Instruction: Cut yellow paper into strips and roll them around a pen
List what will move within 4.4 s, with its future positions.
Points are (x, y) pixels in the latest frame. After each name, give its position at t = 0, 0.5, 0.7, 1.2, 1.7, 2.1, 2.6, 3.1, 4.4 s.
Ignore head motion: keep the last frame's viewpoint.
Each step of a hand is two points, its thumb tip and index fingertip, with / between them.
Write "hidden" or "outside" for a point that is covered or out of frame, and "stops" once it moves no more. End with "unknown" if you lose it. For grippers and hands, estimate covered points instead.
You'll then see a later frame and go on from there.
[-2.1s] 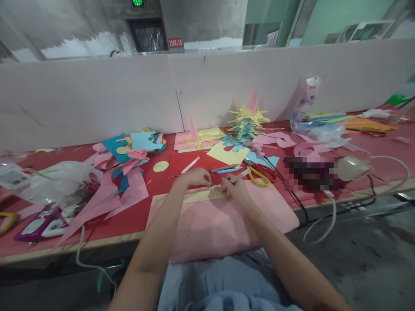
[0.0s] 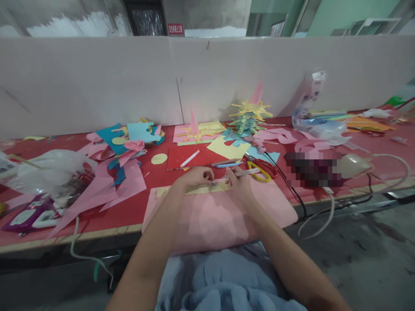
white pen: (245, 173) (233, 175) (233, 178) (232, 178) (232, 178) (233, 178) (232, 177) (235, 176) (239, 176)
right hand: (227, 169)/(229, 176) (215, 175)/(223, 183) (215, 177)/(223, 184) (216, 178)/(225, 185) (217, 181)/(225, 186) (218, 180)/(225, 185) (219, 180)/(226, 185) (221, 180)/(228, 184) (223, 178)/(231, 184)

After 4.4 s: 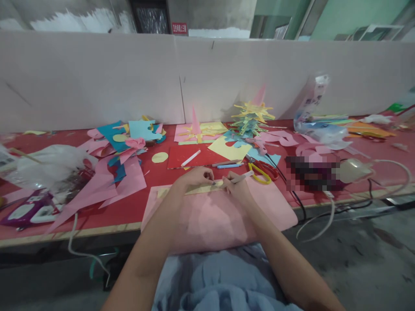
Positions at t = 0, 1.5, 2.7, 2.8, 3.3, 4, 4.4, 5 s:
white pen: (240, 177) (229, 172) (240, 174) (239, 174) (237, 175) (237, 174) (236, 173) (240, 173)
right hand: (224, 178)/(231, 185) (221, 180)/(228, 181) (223, 170)/(229, 179) (223, 171)/(228, 180) (223, 173)/(230, 181) stops

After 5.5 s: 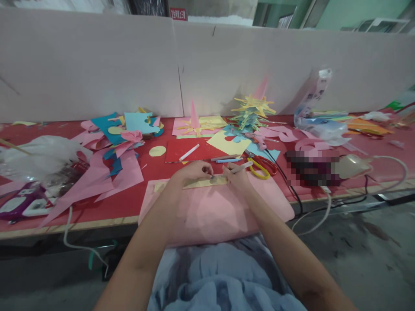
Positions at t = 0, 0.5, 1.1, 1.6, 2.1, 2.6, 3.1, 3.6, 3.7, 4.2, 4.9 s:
white pen: (239, 168) (240, 168) (241, 167) (241, 167) (243, 168) (242, 168) (241, 167) (252, 169) (245, 172) (238, 173) (239, 174)
right hand: (224, 167)/(231, 174) (225, 169)/(231, 174) (227, 168)/(235, 173) (228, 168)/(233, 173) (230, 167)/(234, 173) (230, 168)/(234, 173) (231, 169)/(234, 174) (231, 162)/(236, 173) (225, 165)/(232, 175) (223, 171)/(231, 178) (225, 173)/(232, 178)

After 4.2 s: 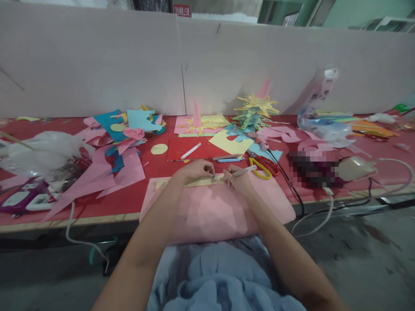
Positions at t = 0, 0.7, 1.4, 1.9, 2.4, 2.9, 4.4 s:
white pen: (239, 173) (240, 173) (242, 172) (244, 171) (244, 171) (247, 170) (252, 183)
right hand: (224, 170)/(232, 177) (226, 172)/(234, 177) (229, 172)/(236, 177) (230, 171)/(237, 175) (231, 171)/(238, 176) (232, 171)/(239, 175) (233, 167)/(236, 177)

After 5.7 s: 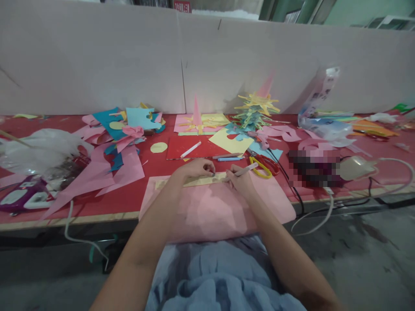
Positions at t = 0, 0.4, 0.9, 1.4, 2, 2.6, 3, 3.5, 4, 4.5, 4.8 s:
white pen: (243, 171) (244, 171) (244, 171) (245, 171) (246, 170) (246, 169) (245, 171) (250, 171) (250, 171) (247, 170) (252, 168)
right hand: (228, 171)/(234, 177) (229, 171)/(236, 177) (230, 171)/(237, 177) (230, 172)/(237, 177) (232, 171)/(239, 177) (233, 171)/(239, 177) (233, 173)/(241, 177) stops

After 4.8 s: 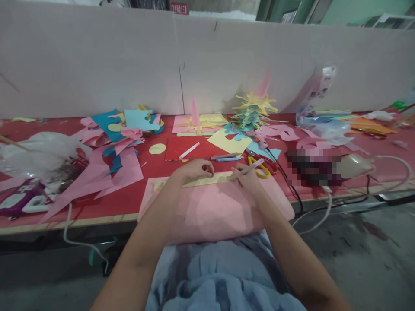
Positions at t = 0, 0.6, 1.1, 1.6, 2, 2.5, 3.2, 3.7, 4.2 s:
right hand: (233, 169)/(241, 175) (234, 165)/(240, 175) (238, 161)/(243, 171) (234, 164)/(242, 174) (235, 165)/(241, 174) (237, 167)/(243, 174) stops

